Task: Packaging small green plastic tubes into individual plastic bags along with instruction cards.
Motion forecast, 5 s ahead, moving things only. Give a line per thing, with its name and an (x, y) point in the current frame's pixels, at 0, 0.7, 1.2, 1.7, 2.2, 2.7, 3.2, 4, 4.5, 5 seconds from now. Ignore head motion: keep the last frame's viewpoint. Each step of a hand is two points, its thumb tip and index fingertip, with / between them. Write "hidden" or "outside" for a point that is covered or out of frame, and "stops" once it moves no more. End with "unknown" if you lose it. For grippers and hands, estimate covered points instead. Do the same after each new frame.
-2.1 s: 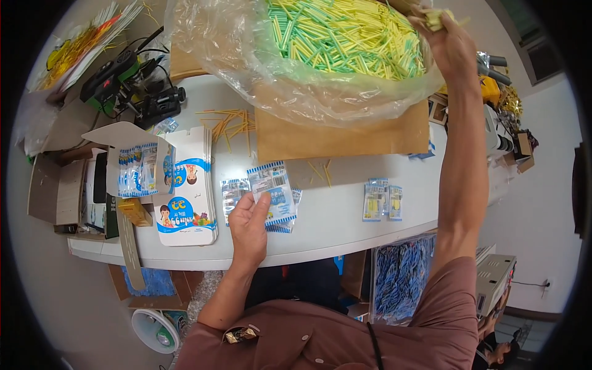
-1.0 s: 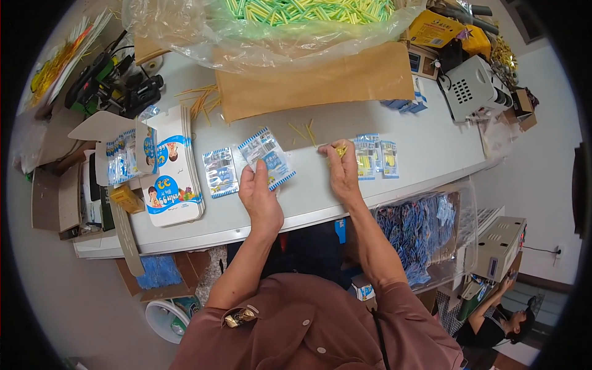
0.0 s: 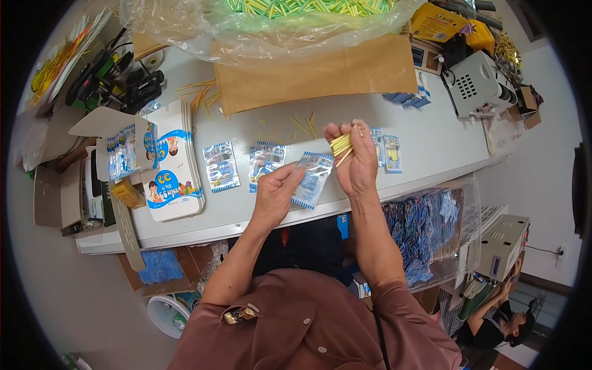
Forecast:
blue-printed clear plastic bag: (311, 179) (311, 191) (312, 190) (316, 191) (316, 191) (315, 183) (304, 177) (362, 152) stops
bunch of yellow tubes: (342, 146) (339, 144) (339, 147) (342, 145) (337, 149) (333, 155) (304, 185) (356, 156) stops
left hand: (304, 172)/(310, 169) (305, 178)/(310, 177) (309, 178)/(315, 179) (310, 181)/(315, 183) (310, 180)/(316, 181) (307, 176)/(311, 173) (301, 169)/(306, 164) (266, 169)/(249, 163) (267, 169)/(251, 161) (269, 169)/(254, 163)
right hand: (358, 127)/(355, 122) (357, 128)/(353, 120) (357, 133)/(353, 124) (362, 132)/(356, 123) (357, 135)/(352, 127) (344, 144)/(336, 138) (321, 165)/(305, 146) (398, 107)/(401, 103) (268, 1)/outside outside

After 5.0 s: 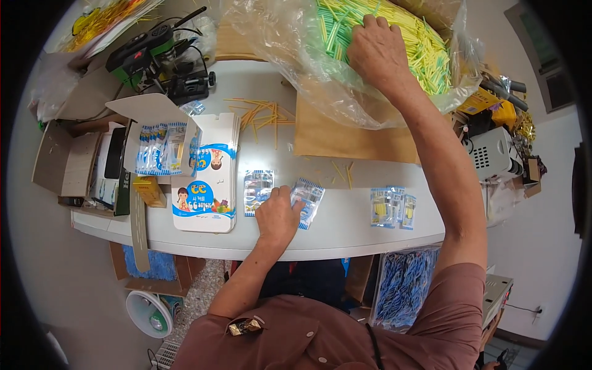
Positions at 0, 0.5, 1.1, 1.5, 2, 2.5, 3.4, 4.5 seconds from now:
blue-printed clear plastic bag: (307, 203) (307, 203) (307, 203) (293, 189) (335, 219) (333, 244) (330, 246) (333, 231)
bunch of green and yellow tubes: hidden hidden (378, 197) (349, 198) (384, 198) (378, 207) (359, 217) (355, 211)
left hand: (301, 205)/(287, 195) (303, 204)/(292, 196) (299, 198)/(288, 196) (284, 191)/(284, 186) (329, 214)/(326, 217) (331, 238)/(328, 245) (330, 236)/(332, 240) (331, 223)/(335, 222)
right hand: (356, 43)/(365, 42) (427, 4)/(420, 2) (370, 197)/(364, 195) (347, 199)/(342, 193) (390, 190)/(383, 186) (386, 203)/(378, 197) (363, 212)/(355, 210) (359, 206)/(343, 205)

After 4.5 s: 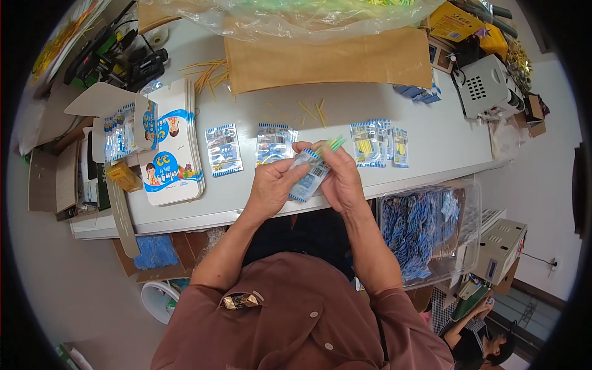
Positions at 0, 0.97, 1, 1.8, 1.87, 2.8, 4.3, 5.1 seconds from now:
blue-printed clear plastic bag: (308, 176) (298, 167) (296, 165) (296, 166) (296, 166) (224, 146) (277, 168) (295, 174)
bunch of green and yellow tubes: (328, 148) (296, 167) (294, 166) (290, 172) (290, 172) (221, 150) (271, 172) (289, 177)
single yellow tube: (306, 110) (306, 110) (306, 110) (306, 110) (306, 110) (306, 110) (296, 124) hidden
left hand: (305, 167)/(312, 165) (293, 150)/(297, 146) (291, 150)/(295, 145) (285, 154)/(289, 146) (285, 154)/(289, 147) (231, 144)/(228, 134) (275, 171)/(280, 166) (302, 172)/(293, 157)
right hand: (332, 142)/(313, 144) (313, 148)/(307, 138) (313, 150)/(306, 138) (314, 143)/(302, 143) (315, 141)/(303, 142) (319, 158)/(323, 154) (297, 126)/(310, 95) (313, 167)/(310, 155)

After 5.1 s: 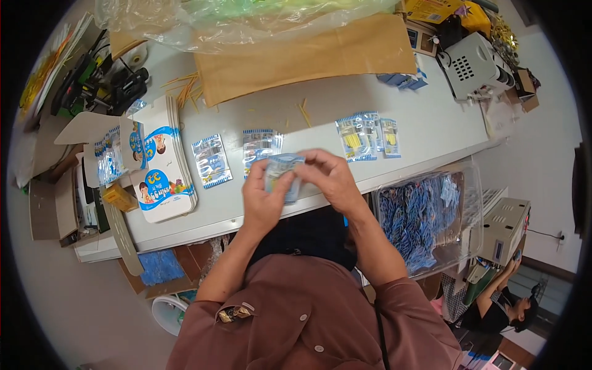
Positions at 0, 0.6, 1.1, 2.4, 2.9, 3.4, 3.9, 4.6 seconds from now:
blue-printed clear plastic bag: (283, 178) (352, 138) stops
bunch of green and yellow tubes: (278, 181) (352, 142) stops
blue-printed clear plastic bag: (262, 145) (262, 145) (258, 146) (256, 142) (232, 122) (281, 134) (289, 135) (246, 155)
bunch of green and yellow tubes: hidden hidden hidden outside (298, 169) (292, 188) (286, 185) (318, 133)
left hand: (290, 174)/(280, 160) (258, 156)/(241, 151) (251, 156)/(245, 158) (250, 158)/(246, 160) (219, 132)/(229, 113) (275, 138)/(281, 133) (282, 135)/(289, 136) (236, 158)/(243, 152)
right hand: (301, 168)/(297, 157) (379, 113)/(388, 110) outside outside (290, 158)/(288, 174) (276, 172)/(273, 183) (273, 172)/(272, 194) (314, 123)/(307, 137)

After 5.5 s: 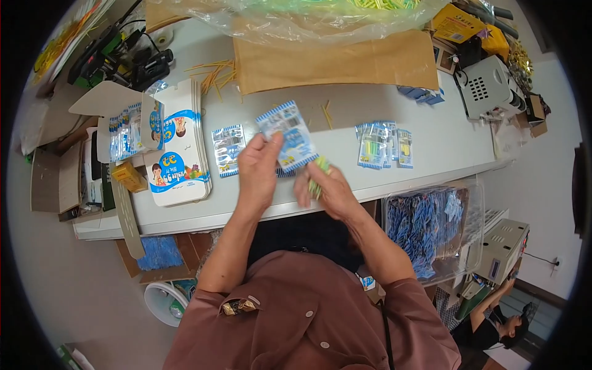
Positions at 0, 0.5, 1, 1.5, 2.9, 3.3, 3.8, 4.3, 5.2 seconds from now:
blue-printed clear plastic bag: (287, 136) (282, 150) (310, 181) (317, 189) (309, 163) (366, 148) stops
bunch of green and yellow tubes: (318, 176) (333, 149) (351, 144) (335, 155) (307, 169) (363, 153) stops
blue-printed clear plastic bag: (284, 138) (284, 138) (284, 138) (284, 138) (284, 138) (284, 138) (269, 130) (259, 131) (257, 135)
left hand: (279, 137)/(287, 133) (277, 148)/(280, 143) (302, 176)/(304, 179) (311, 183)/(315, 188) (307, 164)/(303, 153) (272, 150)/(254, 142) (267, 145)/(259, 143) (273, 153)/(267, 152) (277, 155)/(270, 154)
right hand: (310, 163)/(301, 179) (323, 144)/(319, 141) (372, 122)/(357, 126) (354, 130)/(337, 140) (322, 159)/(315, 153) (366, 141)/(375, 139) (399, 6)/(402, 2) (353, 2)/(398, 12) outside

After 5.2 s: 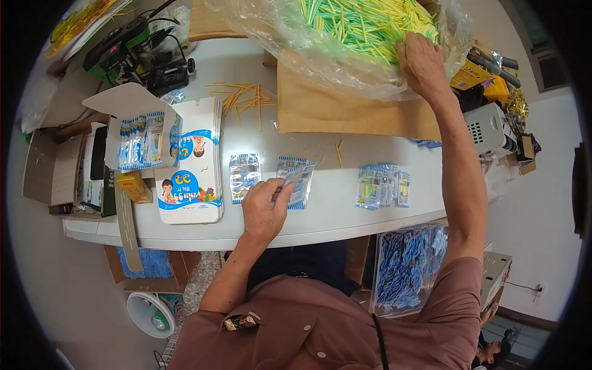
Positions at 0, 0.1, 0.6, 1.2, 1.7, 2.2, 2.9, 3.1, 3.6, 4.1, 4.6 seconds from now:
blue-printed clear plastic bag: (296, 178) (298, 176) (291, 174) (342, 173) (329, 198) (332, 202) (324, 200) (310, 194) (304, 195) stops
bunch of green and yellow tubes: hidden hidden (434, 17) (318, 214) (350, 165) (353, 173) (365, 180) (345, 185) (359, 157) (333, 144) (344, 142)
left hand: (291, 188)/(284, 186) (292, 188)/(285, 186) (271, 176)/(272, 169) (328, 162)/(331, 167) (305, 190)/(307, 190) (318, 201)/(319, 200) (306, 198)/(305, 203) (289, 192)/(292, 194) (285, 191)/(288, 194) (283, 191)/(286, 194) (286, 188)/(289, 190)
right hand: (399, 44)/(408, 45) (398, 39)/(408, 40) (429, 19)/(421, 29) (312, 199)/(306, 214) (345, 160)/(337, 163) (355, 169)/(341, 167) (354, 177)/(347, 173) (336, 183)/(332, 178) (352, 161)/(347, 163) (344, 154)/(345, 147) (347, 149)/(348, 147)

